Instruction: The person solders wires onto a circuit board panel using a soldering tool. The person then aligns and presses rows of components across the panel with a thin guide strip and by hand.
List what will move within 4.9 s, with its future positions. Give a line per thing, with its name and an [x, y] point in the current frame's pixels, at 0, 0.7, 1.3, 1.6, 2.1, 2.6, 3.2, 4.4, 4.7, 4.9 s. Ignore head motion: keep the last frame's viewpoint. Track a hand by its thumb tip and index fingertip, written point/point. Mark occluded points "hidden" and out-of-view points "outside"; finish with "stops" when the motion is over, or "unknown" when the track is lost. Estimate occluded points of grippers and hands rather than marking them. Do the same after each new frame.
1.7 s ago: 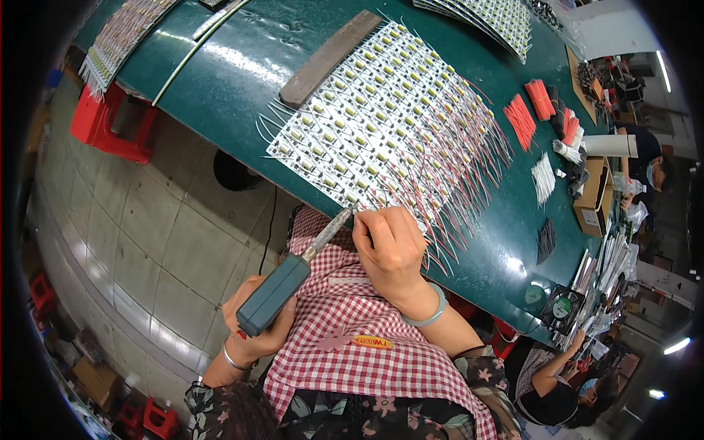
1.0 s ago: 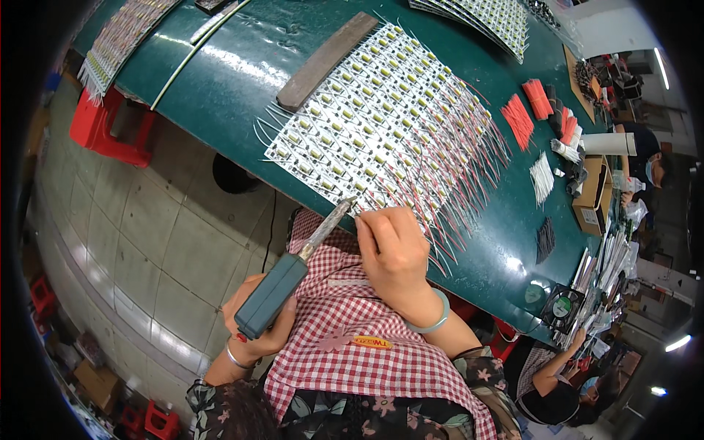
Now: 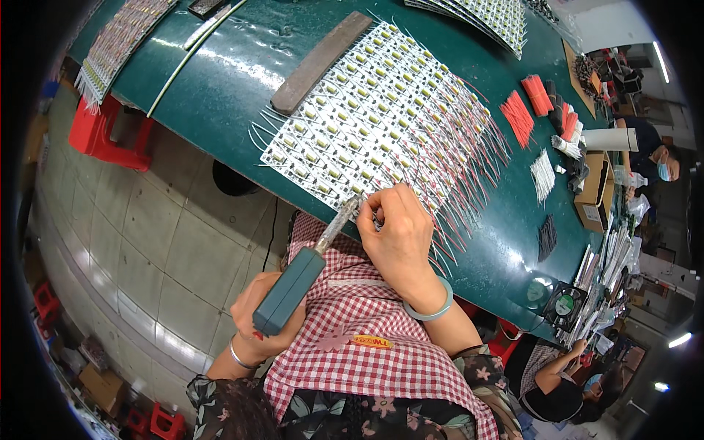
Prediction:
teal soldering gun: [296, 280] [243, 239] outside [196, 17] [250, 18] [251, 25] stops
long thin whitish guide strip: [189, 56] [189, 56] [189, 56] [189, 56] [189, 56] [189, 56] [197, 45] [252, 229] [279, 238] [288, 232]
left hand: [297, 297]/[289, 283] [262, 260]/[250, 245] [229, 4]/[225, 7] [197, 42]/[210, 43] [241, 35]/[249, 49] [259, 45]/[223, 65] [165, 88]/[158, 93] [233, 308]/[229, 307] [245, 308]/[242, 307] [251, 298]/[250, 299]
right hand: [369, 208]/[375, 207] [368, 202]/[374, 206] [363, 242]/[390, 180] [403, 234]/[443, 162] [411, 208]/[422, 169] [435, 211]/[440, 191] [430, 212]/[445, 169] [315, 186]/[315, 169] [335, 189]/[338, 177] [378, 181]/[383, 169]

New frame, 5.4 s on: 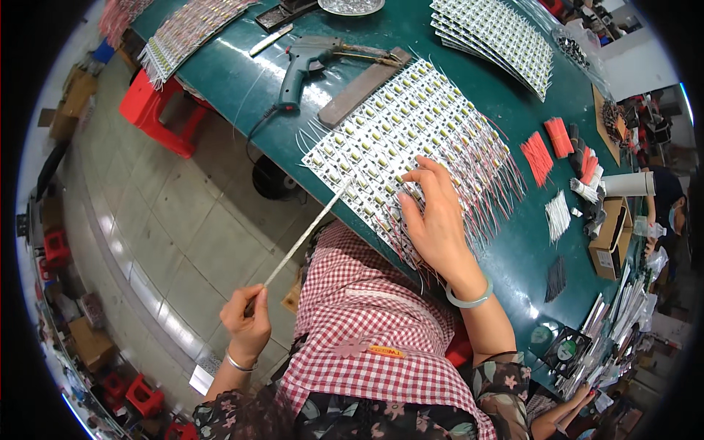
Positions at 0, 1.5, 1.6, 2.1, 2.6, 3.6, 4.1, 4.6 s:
long thin whitish guide strip: [307, 232] [331, 206] [327, 212] [335, 209] [353, 183] [360, 171] [366, 168] [381, 153]
left hand: [260, 291]/[259, 291] [276, 272]/[272, 270] [276, 276]/[273, 271] [282, 272]/[281, 263] [305, 246]/[307, 231] [309, 239]/[305, 232] [315, 232]/[311, 224] [324, 219]/[321, 211]
right hand: [407, 197]/[410, 180] [393, 166]/[392, 155] [390, 161]/[387, 152] [388, 156]/[392, 152] [419, 183]/[417, 171] [416, 137]/[414, 129] [414, 128]/[417, 127] [438, 131]/[440, 124]

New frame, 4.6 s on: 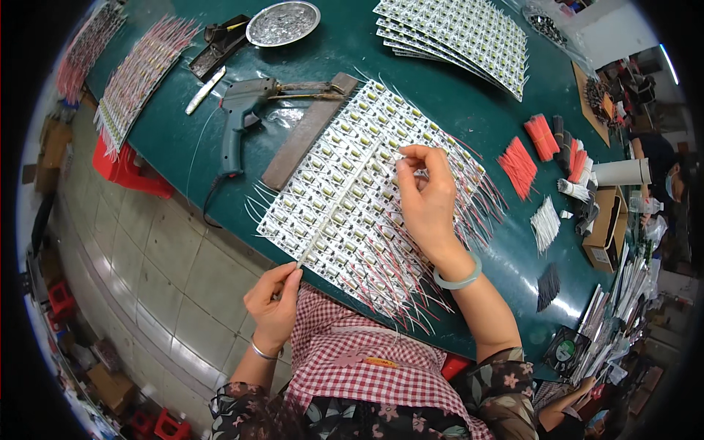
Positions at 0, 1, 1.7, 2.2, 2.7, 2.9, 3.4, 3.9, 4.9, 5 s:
long thin whitish guide strip: [342, 194] [356, 168] [362, 169] [359, 178] [376, 188] [379, 187] [372, 181] [371, 187] [375, 178] [377, 177]
left hand: [296, 273]/[291, 266] [302, 257]/[303, 241] [302, 254]/[302, 239] [295, 264]/[301, 252] [314, 275]/[318, 268] [316, 277]/[320, 270] [306, 262]/[320, 238] [305, 275]/[330, 235] [341, 219]/[370, 179] [344, 219]/[374, 178]
right hand: [399, 164]/[401, 155] [433, 108]/[426, 100] [411, 99]/[413, 105] [411, 106]/[416, 111] [419, 120]/[426, 124] [423, 120]/[430, 124] [415, 112]/[426, 115] [414, 121]/[428, 119] [405, 126]/[426, 118] [407, 128]/[426, 120]

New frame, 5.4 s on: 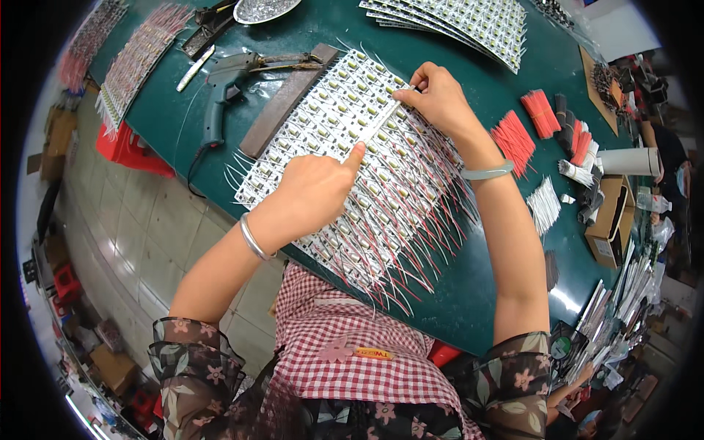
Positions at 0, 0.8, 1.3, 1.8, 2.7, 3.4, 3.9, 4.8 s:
long thin whitish guide strip: [364, 140] [368, 125] [358, 132] [355, 139] hidden hidden hidden [197, 124]
left hand: [329, 186]/[358, 145] [349, 156]/[369, 125] [345, 152]/[363, 115] [343, 161]/[368, 125] [320, 157]/[352, 122] [337, 192]/[341, 157] [318, 194]/[344, 148] [172, 178]/[179, 155]
right hand: [394, 95]/[415, 86] [380, 176]/[382, 150] [371, 182]/[385, 145] [359, 197]/[376, 155] [335, 200]/[364, 155] [343, 218]/[357, 179] [340, 232]/[359, 184] [399, 249]/[403, 205]

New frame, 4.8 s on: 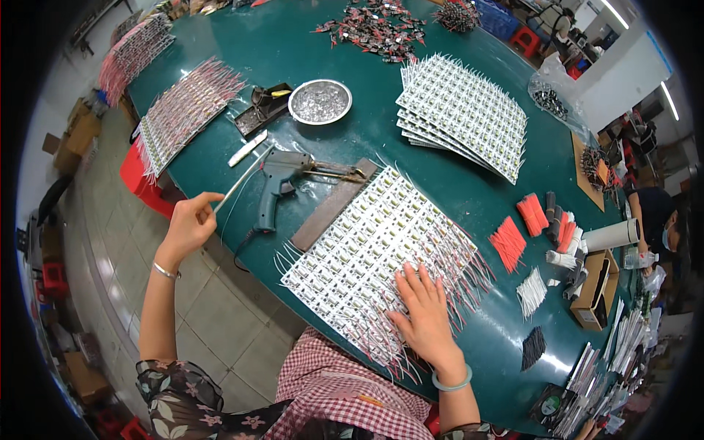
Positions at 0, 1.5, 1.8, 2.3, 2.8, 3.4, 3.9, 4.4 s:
teal soldering gun: [284, 166] [284, 174] [309, 187] [255, 163] [199, 220] [209, 235] [198, 250] [203, 261]
long thin whitish guide strip: [242, 178] [226, 165] stops
left hand: [209, 216]/[219, 199] [259, 199]/[258, 196] [283, 207]/[284, 203] [240, 201]/[244, 175] [205, 249]/[221, 209] [218, 265]/[237, 225] [224, 286]/[231, 237] [231, 297]/[238, 250]
right hand: [393, 313]/[400, 277] [374, 311]/[379, 283] [377, 316]/[383, 288] [393, 316]/[393, 290] [348, 335]/[342, 306] [360, 334]/[348, 300] [345, 336]/[342, 309] [341, 335]/[339, 314]

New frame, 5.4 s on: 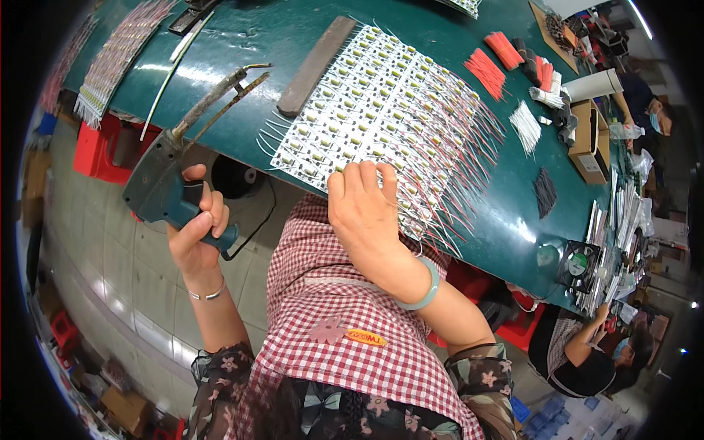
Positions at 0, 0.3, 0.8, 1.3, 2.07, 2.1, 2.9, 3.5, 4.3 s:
teal soldering gun: [157, 176] [168, 176] [173, 179] [177, 179] [200, 177] [200, 177] [217, 167] [231, 130] [262, 33]
left hand: [205, 218]/[200, 162] [212, 223]/[208, 165] [216, 226]/[216, 170] [220, 230]/[219, 172] [245, 230]/[244, 171] [245, 230]/[245, 171] [253, 213]/[245, 155] [265, 171]/[251, 122] [307, 96]/[297, 56]
right hand: [342, 194]/[342, 189] [335, 195]/[338, 189] [362, 218]/[351, 196] [390, 168]/[381, 144] [385, 184]/[369, 158] [385, 184]/[369, 158] [422, 172]/[410, 132] [402, 154]/[415, 110] [483, 102]/[497, 77]

